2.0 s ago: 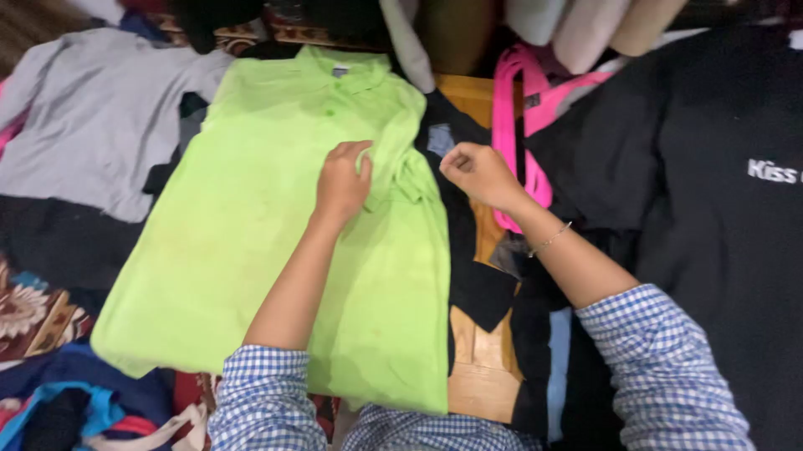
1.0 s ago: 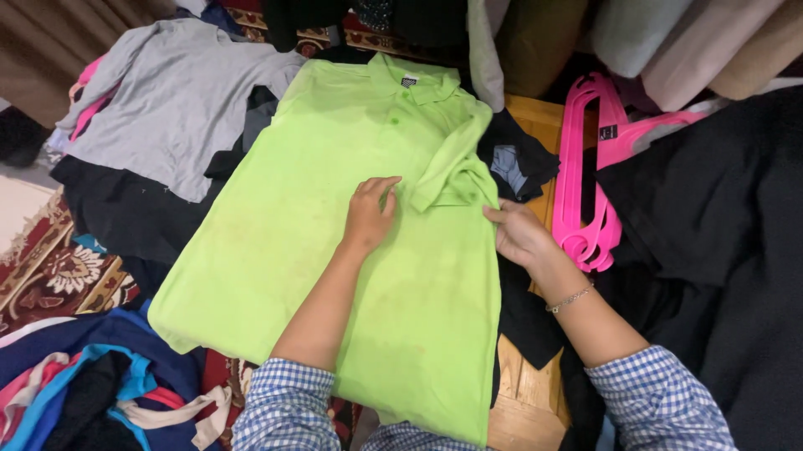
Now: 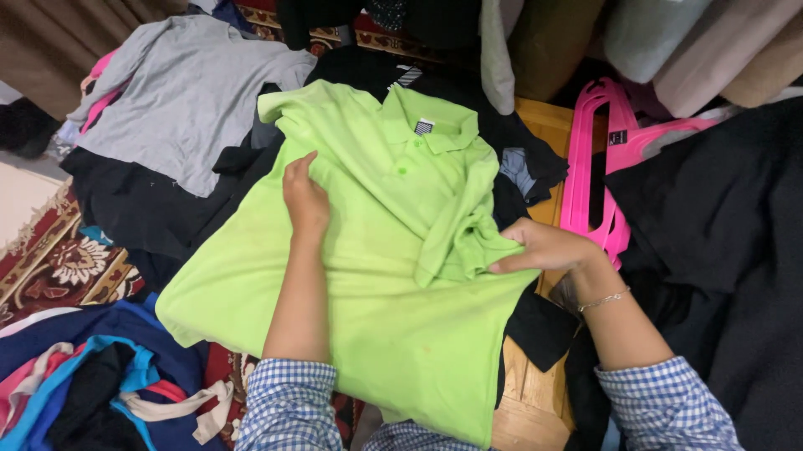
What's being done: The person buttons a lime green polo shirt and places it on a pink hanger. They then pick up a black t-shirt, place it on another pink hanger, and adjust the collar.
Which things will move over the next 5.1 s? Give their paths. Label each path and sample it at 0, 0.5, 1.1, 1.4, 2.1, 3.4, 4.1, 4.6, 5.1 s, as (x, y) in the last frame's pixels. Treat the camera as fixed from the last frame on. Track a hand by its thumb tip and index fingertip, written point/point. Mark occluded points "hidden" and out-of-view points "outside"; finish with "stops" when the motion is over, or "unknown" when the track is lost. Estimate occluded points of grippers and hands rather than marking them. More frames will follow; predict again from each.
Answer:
lime green polo shirt: (370, 257) (368, 261) (383, 257) (409, 249) (438, 154) (433, 279) stops
left hand: (307, 180)/(315, 154) (299, 170)/(279, 169) (235, 160)/(237, 153) (230, 115)/(237, 106) (190, 95)/(199, 81) (426, 189)/(435, 182) (424, 224)/(435, 194) (433, 224)/(436, 211) (435, 229)/(429, 217)
right hand: (483, 271)/(505, 274) (487, 281)/(503, 284) (533, 180)/(523, 182) (575, 136)/(559, 127) (684, 99)/(688, 77) (475, 222)/(476, 212) (448, 222)/(444, 213) (447, 215)/(443, 210) (441, 220)/(437, 212)

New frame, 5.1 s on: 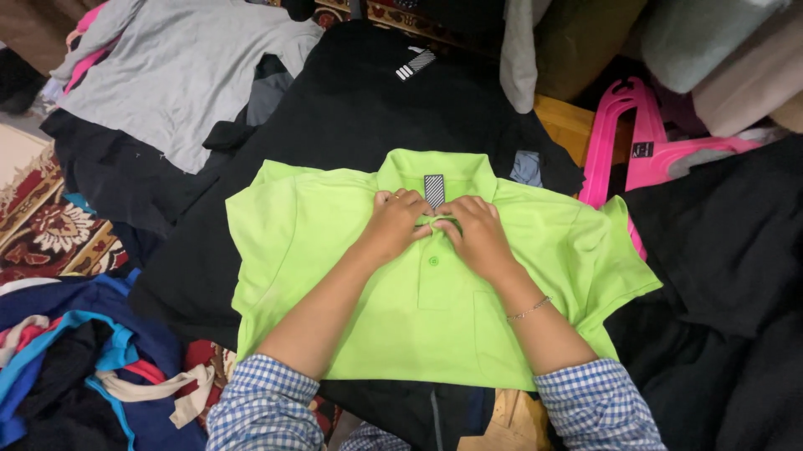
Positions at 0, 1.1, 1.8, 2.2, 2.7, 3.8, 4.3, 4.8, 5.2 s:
left hand: (432, 230)/(427, 217) (428, 226)/(427, 217) (428, 230)/(425, 218) (431, 227)/(427, 218) (431, 211)/(437, 192) (436, 250)/(444, 227) (434, 250)/(433, 225) (431, 246)/(438, 225) (453, 226)/(462, 208)
right hand: (439, 223)/(436, 214) (440, 224)/(437, 217) (436, 224)/(435, 219) (439, 222)/(435, 219) (460, 226)/(451, 218) (452, 244)/(449, 235) (447, 252)/(442, 243) (449, 252)/(445, 239) (584, 193)/(593, 182)

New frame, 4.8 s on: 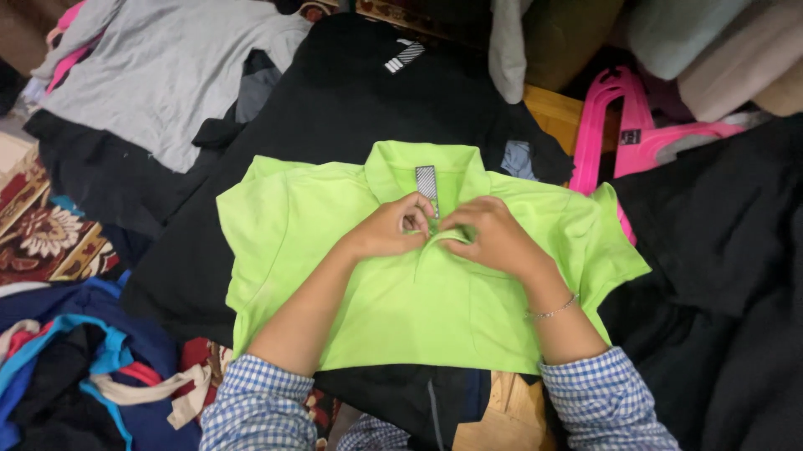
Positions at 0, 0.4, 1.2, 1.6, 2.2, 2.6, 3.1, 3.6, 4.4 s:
lime green polo shirt: (424, 273) (423, 270) (427, 283) (427, 283) (427, 283) (446, 278) (427, 277) (429, 281) (424, 271)
pink plastic hanger: (626, 142) (626, 142) (643, 151) (650, 158) (670, 135) (666, 152) (682, 176) (664, 173) (667, 175)
left hand: (426, 240)/(432, 219) (447, 219)/(456, 201) (646, 221)/(628, 156) (644, 205)/(610, 151) (663, 178)/(651, 137) (663, 215)/(670, 164) (618, 208)/(618, 177) (596, 236)/(603, 200) (581, 242)/(582, 215)
right hand: (444, 246)/(439, 232) (576, 183)/(584, 172) (671, 234)/(686, 226) (678, 222)/(701, 206) (677, 220)/(674, 215) (670, 216)/(695, 188) (725, 215)/(723, 190) (705, 219)/(709, 192) (713, 223)/(719, 194)

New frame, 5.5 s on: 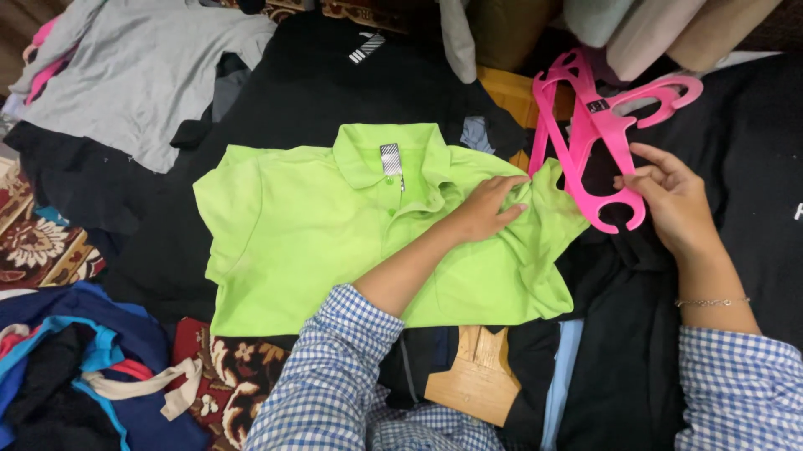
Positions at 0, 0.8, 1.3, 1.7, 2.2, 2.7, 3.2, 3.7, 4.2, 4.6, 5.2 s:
lime green polo shirt: (383, 241) (385, 239) (384, 239) (385, 238) (385, 238) (385, 238) (401, 243) (403, 244) (396, 244) (394, 243) (375, 240)
pink plastic hanger: (593, 138) (588, 137) (590, 138) (613, 142) (598, 145) (575, 158) (602, 144) (532, 166) (497, 178) (466, 166) (398, 160)
left hand: (526, 206)/(530, 179) (525, 206)/(529, 180) (523, 205)/(530, 181) (489, 166)/(499, 153) (485, 171)/(498, 154) (474, 171)/(496, 149) (364, 205)/(394, 187) (375, 189)/(382, 172) (320, 170)/(351, 158) (329, 162)/(351, 152) (347, 146)/(355, 147)
right hand: (629, 178)/(631, 148) (620, 184)/(620, 151) (624, 187)/(626, 150) (698, 168)/(689, 141) (676, 177)/(669, 144) (642, 210)/(640, 170) (669, 193)/(653, 171) (621, 194)/(616, 176) (582, 199)/(576, 174) (538, 180)/(534, 157) (420, 166)/(411, 146)

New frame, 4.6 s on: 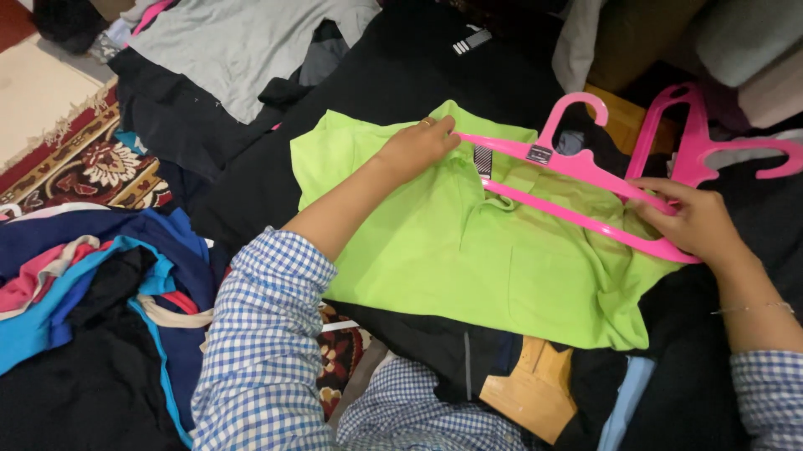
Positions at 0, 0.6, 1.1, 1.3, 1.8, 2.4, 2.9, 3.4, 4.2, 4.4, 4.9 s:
lime green polo shirt: (477, 238) (470, 231) (467, 230) (469, 232) (471, 226) (471, 224) (469, 225) (469, 226) (469, 227) (468, 226) (461, 226)
pink plastic hanger: (558, 178) (494, 156) (489, 146) (486, 145) (483, 140) (480, 134) (478, 133) (473, 150) (468, 144) (468, 144) (459, 141)
left hand: (421, 146)/(446, 140) (450, 133)/(460, 136) (501, 195)/(499, 168) (495, 197)/(497, 184) (492, 182)/(492, 176) (494, 174)/(491, 167) (492, 171)/(490, 164) (480, 191)/(478, 187) (475, 188)/(487, 170) (441, 151)/(461, 136) (386, 137)/(407, 126)
right hand: (635, 207)/(635, 183) (516, 168)/(512, 147) (521, 158)/(535, 137) (524, 157)/(532, 139) (525, 185)/(514, 185) (532, 202)/(498, 178) (569, 202)/(557, 197) (589, 180)/(586, 178) (522, 188)/(515, 173) (504, 163)/(510, 164) (469, 156)/(468, 145)

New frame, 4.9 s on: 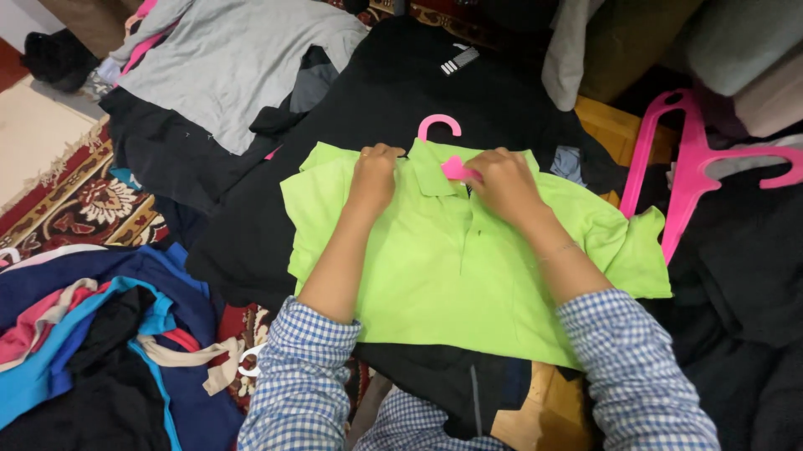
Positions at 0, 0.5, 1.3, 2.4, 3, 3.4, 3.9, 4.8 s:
pink plastic hanger: (457, 169) (470, 162) (483, 163) stops
left hand: (382, 167)/(402, 155) (399, 166)/(406, 153) (450, 191)/(457, 181) (474, 226)/(477, 211) (489, 237)/(483, 202) (476, 239)/(478, 206) (476, 241)/(475, 208) (469, 192)/(479, 175)
right hand: (468, 182)/(466, 171) (496, 175)/(498, 161) (517, 184)/(517, 177) (490, 227)/(483, 224) (485, 227)/(481, 220) (488, 224)/(482, 219) (481, 241)/(485, 230) (517, 205)/(496, 187)

